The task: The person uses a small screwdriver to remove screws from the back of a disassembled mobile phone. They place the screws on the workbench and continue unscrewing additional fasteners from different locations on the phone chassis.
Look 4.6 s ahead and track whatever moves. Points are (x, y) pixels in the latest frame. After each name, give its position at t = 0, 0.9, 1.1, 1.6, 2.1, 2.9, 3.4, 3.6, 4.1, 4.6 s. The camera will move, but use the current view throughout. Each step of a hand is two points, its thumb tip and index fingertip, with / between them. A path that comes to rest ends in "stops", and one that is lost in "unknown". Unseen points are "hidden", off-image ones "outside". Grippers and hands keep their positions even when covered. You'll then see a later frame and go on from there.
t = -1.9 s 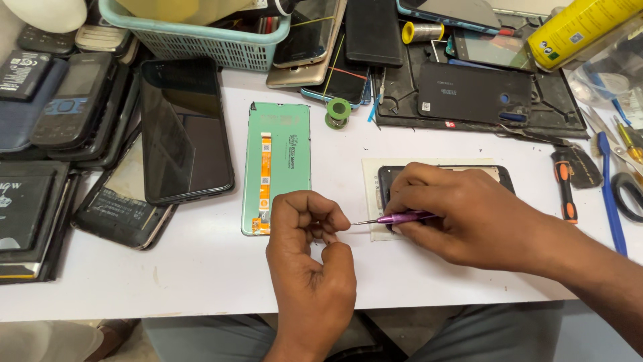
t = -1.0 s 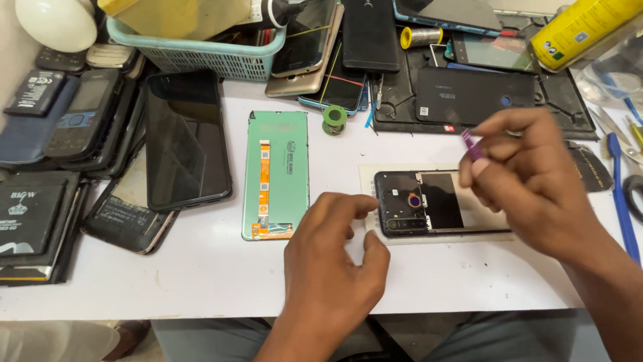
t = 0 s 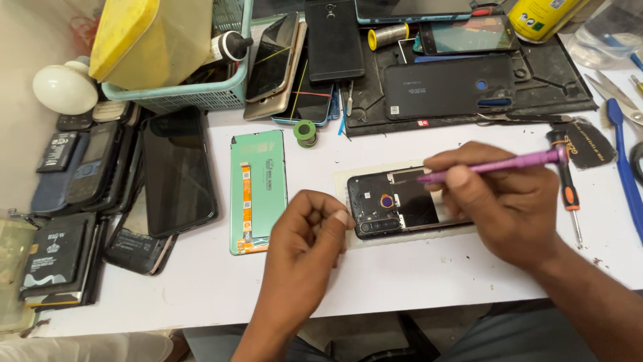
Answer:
purple precision screwdriver: (487, 167) (464, 213) (471, 212) (465, 216) (456, 217) (455, 214) (455, 215) (452, 210) (455, 196) (455, 196)
left hand: (345, 216)/(345, 218) (330, 209)/(347, 214) (332, 209)/(352, 219) (345, 219)/(362, 230) (348, 219)/(362, 233) (348, 218)/(361, 233) (348, 220)/(361, 235) (350, 219)/(363, 232) (347, 213)/(366, 223) (350, 214)/(368, 222)
right hand: (455, 172)/(433, 163) (440, 223)/(420, 202) (443, 223)/(423, 203) (437, 228)/(414, 211) (429, 235)/(409, 218) (429, 228)/(412, 209) (426, 234)/(407, 218) (421, 228)/(404, 209) (432, 210)/(415, 197) (436, 210)/(419, 195)

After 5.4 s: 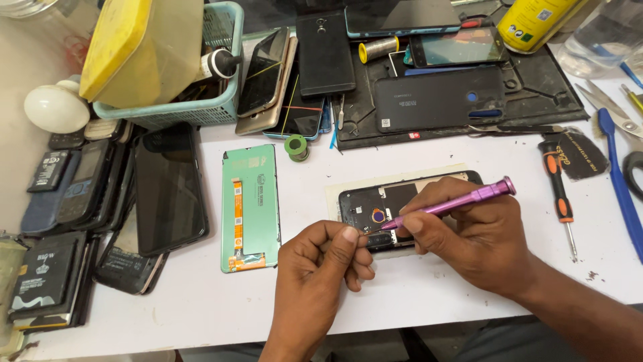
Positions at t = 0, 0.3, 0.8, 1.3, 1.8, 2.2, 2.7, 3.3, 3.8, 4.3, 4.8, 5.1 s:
purple precision screwdriver: (444, 207) (441, 201) (451, 197) (445, 225) (438, 226) (425, 226) (394, 214) (375, 226) hidden hidden hidden hidden
left hand: (351, 229)/(365, 242) (347, 229)/(365, 242) (325, 226)/(345, 229) (340, 264)/(326, 223) (346, 264)/(331, 217) (348, 265)/(333, 217) (377, 244)/(375, 222) (384, 258)/(346, 167) (389, 254)/(347, 170) stops
right hand: (415, 222)/(408, 216) (418, 215)/(410, 218) (428, 207)/(416, 210) (409, 240)/(413, 234) (403, 242)/(409, 235) (393, 244)/(399, 235) (361, 243)/(400, 231) (388, 209)/(430, 193) (436, 223)/(439, 218) (427, 229)/(425, 219) (419, 235)/(415, 224) (424, 237)/(429, 231)

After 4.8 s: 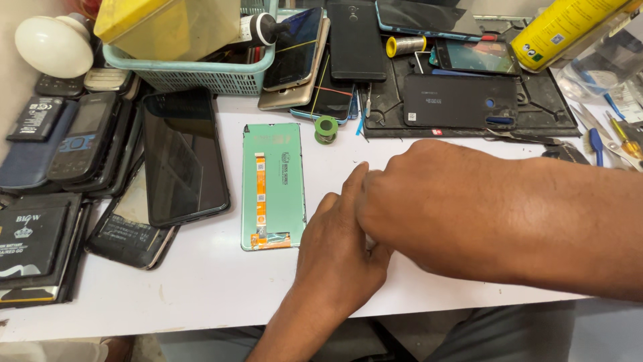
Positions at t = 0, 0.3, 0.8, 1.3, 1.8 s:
left hand: (389, 239)/(358, 164) (387, 243)/(357, 164) (377, 242)/(375, 183) (383, 242)/(353, 158) (378, 252)/(340, 167)
right hand: (428, 229)/(424, 218) (432, 231)/(438, 225) (425, 237)/(425, 225) (413, 217)/(417, 210) (611, 116)/(603, 90)

